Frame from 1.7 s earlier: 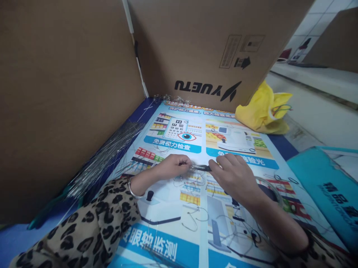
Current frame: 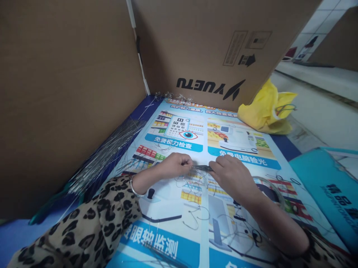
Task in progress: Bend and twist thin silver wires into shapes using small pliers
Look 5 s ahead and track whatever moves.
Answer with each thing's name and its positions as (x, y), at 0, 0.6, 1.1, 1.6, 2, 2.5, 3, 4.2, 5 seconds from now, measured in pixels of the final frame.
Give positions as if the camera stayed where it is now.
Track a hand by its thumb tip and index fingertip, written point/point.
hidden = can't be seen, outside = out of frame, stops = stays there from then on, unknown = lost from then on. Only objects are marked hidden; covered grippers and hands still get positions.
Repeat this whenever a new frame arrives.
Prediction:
silver wire flower ornament: (192, 179) (193, 179) (192, 179) (192, 177) (192, 177) (192, 175) (191, 168) (193, 171) (193, 171)
left hand: (188, 168)/(191, 171) (189, 167)/(190, 171) (190, 167)/(189, 170) (190, 167)/(189, 169) (192, 166)/(191, 170) (191, 166)/(189, 168) (188, 161)/(188, 164) (190, 162)/(191, 165) (190, 164)/(191, 166)

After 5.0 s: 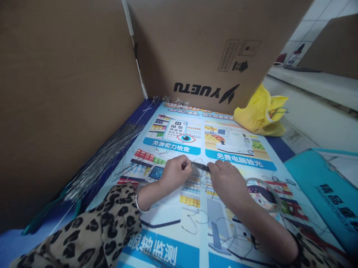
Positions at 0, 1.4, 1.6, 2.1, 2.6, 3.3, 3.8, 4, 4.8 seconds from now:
small needle-nose pliers: (203, 167) (210, 164) (210, 165) (210, 165) (208, 167) (207, 168) stops
left hand: (187, 167)/(189, 170) (187, 164)/(188, 168) (187, 164)/(188, 168) (190, 167)/(190, 167) (192, 169)/(197, 162) (191, 169)/(194, 165) (188, 169)/(193, 167) (188, 168)/(193, 167) (189, 170)/(196, 172)
right hand: (215, 171)/(210, 171) (221, 167)/(215, 164) (220, 167)/(214, 164) (219, 168)/(213, 164) (218, 168)/(212, 166) (218, 168)/(212, 166) (219, 168)/(213, 165) (219, 168)/(213, 166) (212, 172)/(208, 170)

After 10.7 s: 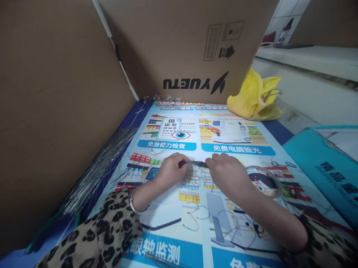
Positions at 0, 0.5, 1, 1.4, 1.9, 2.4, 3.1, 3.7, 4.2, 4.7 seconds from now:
small needle-nose pliers: (201, 164) (202, 165) (218, 163) (234, 169) (228, 179) (227, 188) (209, 204) (214, 204) (229, 196) (221, 198)
left hand: (184, 165)/(189, 163) (186, 166)/(190, 162) (185, 166)/(189, 161) (186, 160)/(187, 161) (186, 159)/(187, 160) (186, 158)/(187, 160) (187, 158)/(188, 157) (184, 156)/(187, 157) (183, 156)/(186, 154) (186, 159)/(188, 155)
right hand: (215, 167)/(212, 168) (212, 167)/(211, 169) (227, 165)/(227, 165) (243, 174)/(243, 172) (237, 182)/(237, 180) (236, 193)/(238, 187) (225, 199)/(227, 207) (229, 201)/(229, 205) (239, 194)/(244, 197) (230, 197)/(236, 198)

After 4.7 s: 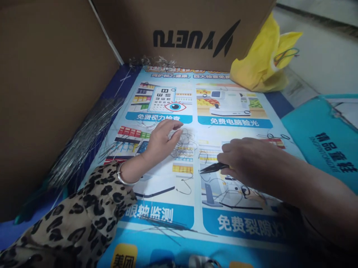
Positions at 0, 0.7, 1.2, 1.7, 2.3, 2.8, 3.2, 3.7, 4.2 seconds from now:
small needle-nose pliers: (215, 167) (224, 167) (218, 168) (218, 159) (207, 141) (206, 142) (211, 139) (218, 153) (222, 162)
left hand: (180, 131)/(183, 127) (182, 131)/(184, 128) (181, 129)/(185, 128) (181, 129)/(184, 128) (193, 142)/(190, 130) (175, 127)/(181, 136) (191, 142)/(193, 147) (197, 153)/(202, 156) (200, 160)/(204, 166)
right hand: (224, 167)/(229, 167) (232, 166)/(240, 167) (239, 163)/(236, 171) (224, 157)/(234, 160) (198, 145)/(211, 156) (197, 147)/(201, 155) (201, 146)/(201, 152) (202, 158)/(205, 164) (205, 168)/(211, 174)

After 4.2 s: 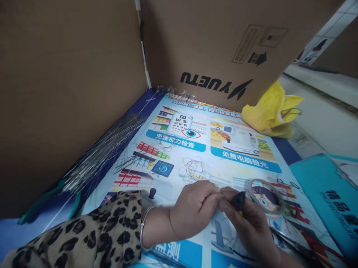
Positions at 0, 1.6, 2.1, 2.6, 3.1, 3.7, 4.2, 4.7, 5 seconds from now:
small needle-nose pliers: (238, 201) outside (246, 215) (255, 199) (244, 202) (244, 200) (257, 216) (259, 217) (263, 208)
left hand: (219, 195)/(222, 202) (215, 184)/(211, 187) (217, 206)/(216, 210) (220, 214)/(218, 213) (220, 214)/(214, 212) (221, 216)/(216, 212) (221, 218)/(215, 213) (222, 218)/(221, 211) (221, 218)/(215, 213)
right hand: (221, 204)/(226, 212) (308, 203)/(308, 204) (264, 220)/(260, 221) (267, 208)/(267, 207) (258, 210)/(256, 209) (264, 212)/(258, 208) (275, 228)/(262, 219) (277, 226)/(272, 226) (275, 219)/(273, 220)

